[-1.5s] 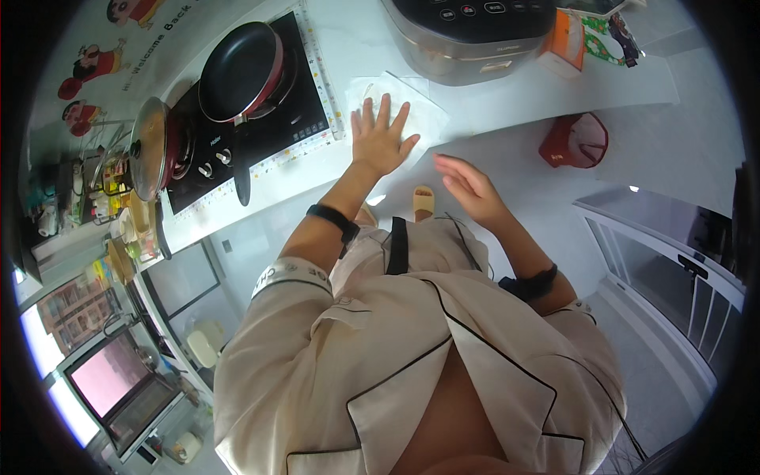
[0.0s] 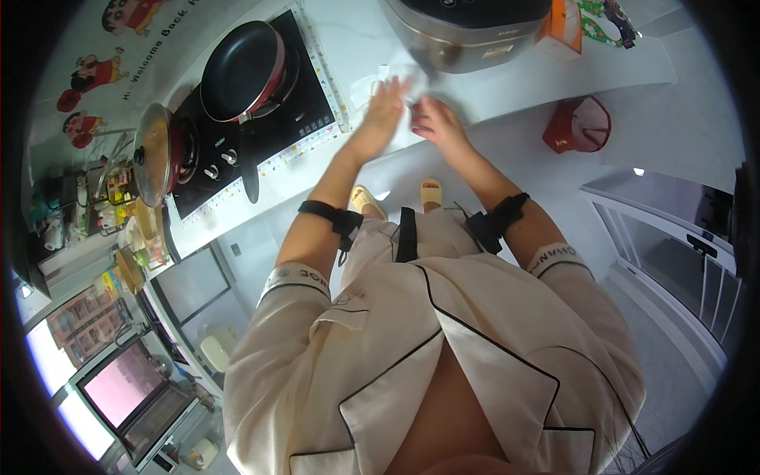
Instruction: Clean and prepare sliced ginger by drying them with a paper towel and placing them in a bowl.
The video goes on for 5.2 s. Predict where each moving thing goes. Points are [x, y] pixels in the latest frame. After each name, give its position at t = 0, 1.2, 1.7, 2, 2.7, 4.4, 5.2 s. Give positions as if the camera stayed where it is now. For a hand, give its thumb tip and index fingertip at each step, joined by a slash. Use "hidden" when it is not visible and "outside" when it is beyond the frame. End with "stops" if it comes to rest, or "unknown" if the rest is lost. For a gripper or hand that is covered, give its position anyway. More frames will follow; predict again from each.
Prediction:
crumpled white paper towel: [398, 87] [333, 47] [360, 59] [352, 55] [405, 73] [469, 126] [477, 117]
left hand: [399, 104]/[404, 85] [319, 50]/[338, 54] [401, 101]/[387, 74] [356, 83]/[351, 64] [411, 105]/[431, 91] [473, 126]/[467, 120] [476, 153]/[486, 140]
right hand: [419, 106]/[418, 99] [438, 115]/[440, 118] [440, 116]/[440, 119] [440, 116]/[440, 121] [453, 107]/[454, 114] [487, 121]/[471, 119] [496, 129]/[484, 120]

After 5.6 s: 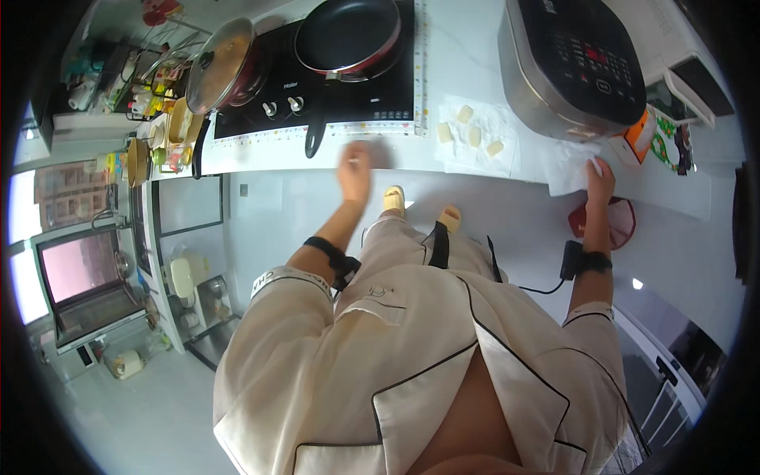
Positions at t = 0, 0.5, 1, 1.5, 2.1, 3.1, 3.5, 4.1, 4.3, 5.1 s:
pale ginger slice: [444, 132] [444, 132] [444, 132] [447, 141] [450, 151] [457, 152] [536, 159] hidden hidden hidden
pale ginger slice: [495, 147] [495, 147] [495, 147] [494, 146] [498, 150] [574, 172] [544, 168] hidden hidden hidden
pale ginger slice: hidden hidden hidden [587, 168] [587, 168] [587, 168] [587, 168] [583, 169] [583, 167] [604, 163]
left hand: [364, 152]/[364, 145] [300, 105]/[291, 105] [310, 131]/[306, 131] [441, 135]/[439, 127] [445, 168]/[447, 161] [450, 159]/[452, 147] [528, 152]/[527, 149] [454, 121]/[455, 124] [469, 138]/[460, 127] [473, 115]/[477, 113]
right hand: [591, 161]/[594, 159] [596, 187]/[604, 186] [521, 196]/[524, 190] [494, 153]/[496, 140] [501, 156]/[498, 153] [575, 178]/[574, 170] [549, 177]/[545, 167] [580, 174]/[581, 159] [581, 173]/[582, 159] [600, 165]/[603, 150]

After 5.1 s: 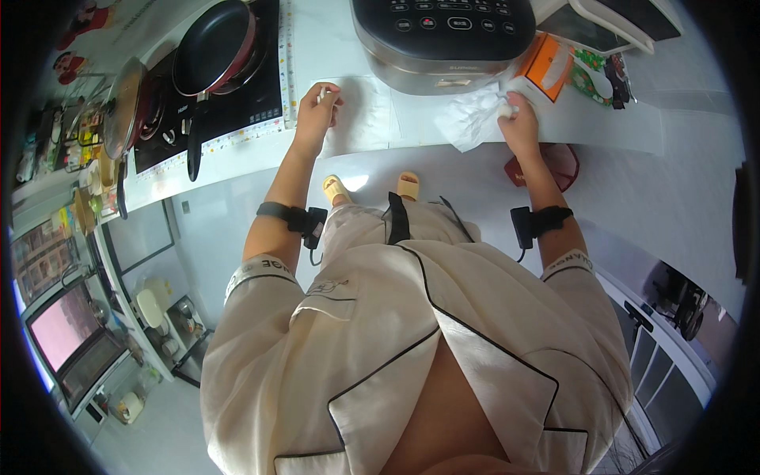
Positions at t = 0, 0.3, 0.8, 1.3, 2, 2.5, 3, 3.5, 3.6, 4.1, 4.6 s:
smooth white paper towel: hidden hidden hidden hidden [507, 84] [617, 36] [279, 88] [326, 85] [329, 78] [335, 65] [341, 62]
small stack of ginger slices: hidden hidden [291, 143] [281, 136] [317, 125] [317, 144] [288, 143] [309, 124] [313, 112] [324, 100] [326, 101]
left hand: [335, 95]/[340, 92] [411, 127]/[411, 128] [294, 138]/[296, 146] [286, 133]/[288, 143] [321, 118]/[327, 112] [321, 136]/[326, 131] [278, 116]/[299, 114] [302, 103]/[306, 110] [311, 96]/[316, 106] [336, 95]/[331, 96] [341, 94]/[333, 99]
right hand: [504, 114]/[506, 97] [496, 112]/[502, 96] [345, 103]/[335, 92] [335, 104]/[336, 97] [512, 77]/[512, 82] [619, 18]/[612, 7] [316, 77]/[309, 77] [362, 84]/[367, 84] [363, 81]/[369, 83] [365, 82]/[374, 86] [376, 78]/[380, 76]

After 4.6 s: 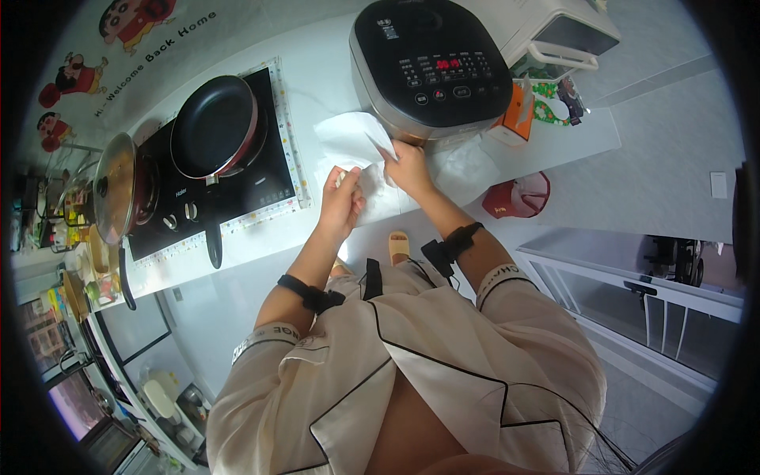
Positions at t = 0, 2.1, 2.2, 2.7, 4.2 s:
crumpled white paper towel: [461, 165] [459, 167] [460, 168] [435, 179] hidden
smooth white paper towel: [354, 139] [335, 123] stops
small stack of ginger slices: [344, 177] [329, 113] stops
left hand: [358, 169]/[351, 174] [331, 135]/[321, 120] [333, 143]/[323, 129] [393, 215]/[382, 192] [113, 248]/[109, 241]
right hand: [381, 151]/[384, 148] [458, 167]/[463, 150] [466, 167]/[473, 149] [442, 198]/[429, 174] [391, 244]/[404, 238]

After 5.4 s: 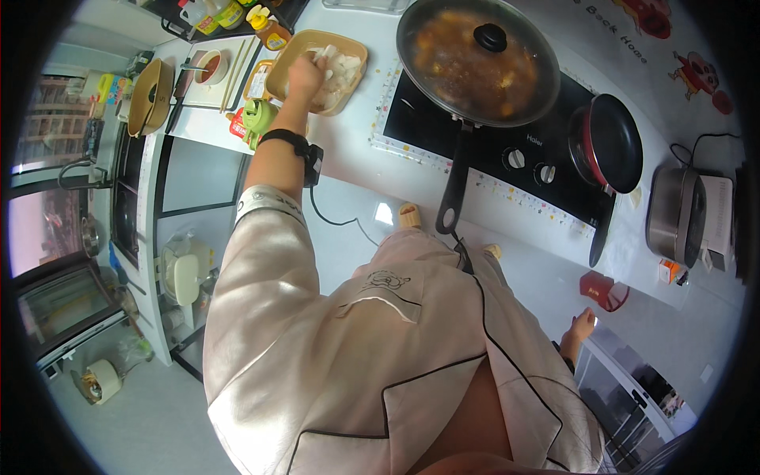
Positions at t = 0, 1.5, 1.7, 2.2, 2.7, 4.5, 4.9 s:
handful of ginger slices: [322, 57] [641, 262] [632, 254] [628, 250] stops
left hand: [324, 59]/[316, 57] [641, 257]/[635, 251] [626, 253]/[628, 244] [619, 266]/[628, 255] [617, 251]/[625, 233] stops
right hand: [588, 307]/[585, 307] [624, 270]/[625, 264] [622, 273]/[623, 268] [621, 265]/[622, 259] [619, 255]/[617, 252] [609, 234]/[620, 218] [610, 248]/[614, 246]

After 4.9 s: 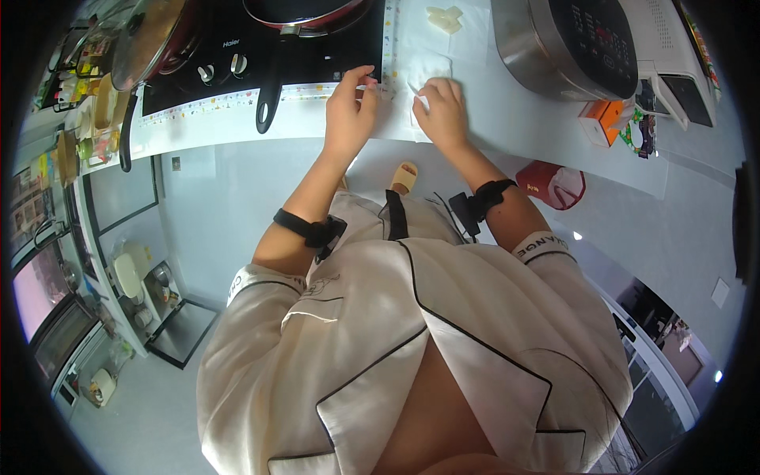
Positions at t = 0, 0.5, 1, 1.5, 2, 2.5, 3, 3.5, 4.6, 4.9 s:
crumpled white paper towel: [427, 81] [458, 102] [469, 92] [478, 94] [474, 97] [489, 88] stops
white paper towel: hidden hidden hidden hidden hidden [627, 109] [655, 132] [438, 83] [432, 105] [432, 105]
handful of ginger slices: [443, 91] [443, 91] [443, 91] [443, 91] [455, 81] [493, 84] [493, 84] hidden hidden hidden
left hand: [372, 86]/[371, 70] [415, 104]/[405, 100] [478, 131]/[481, 128] [451, 128]/[456, 117] [436, 99]/[444, 84] [451, 98]/[452, 90] [447, 101]/[451, 75] [405, 78]/[406, 67] [409, 88]/[402, 72] [413, 81]/[408, 72]
right hand: [417, 103]/[423, 97] [480, 122]/[480, 124] [476, 94]/[474, 98] [463, 107]/[463, 89] [457, 129]/[449, 118] [586, 107]/[602, 111] [678, 152]/[672, 144] [419, 115]/[425, 103] [454, 132]/[449, 104] [463, 137]/[456, 113]

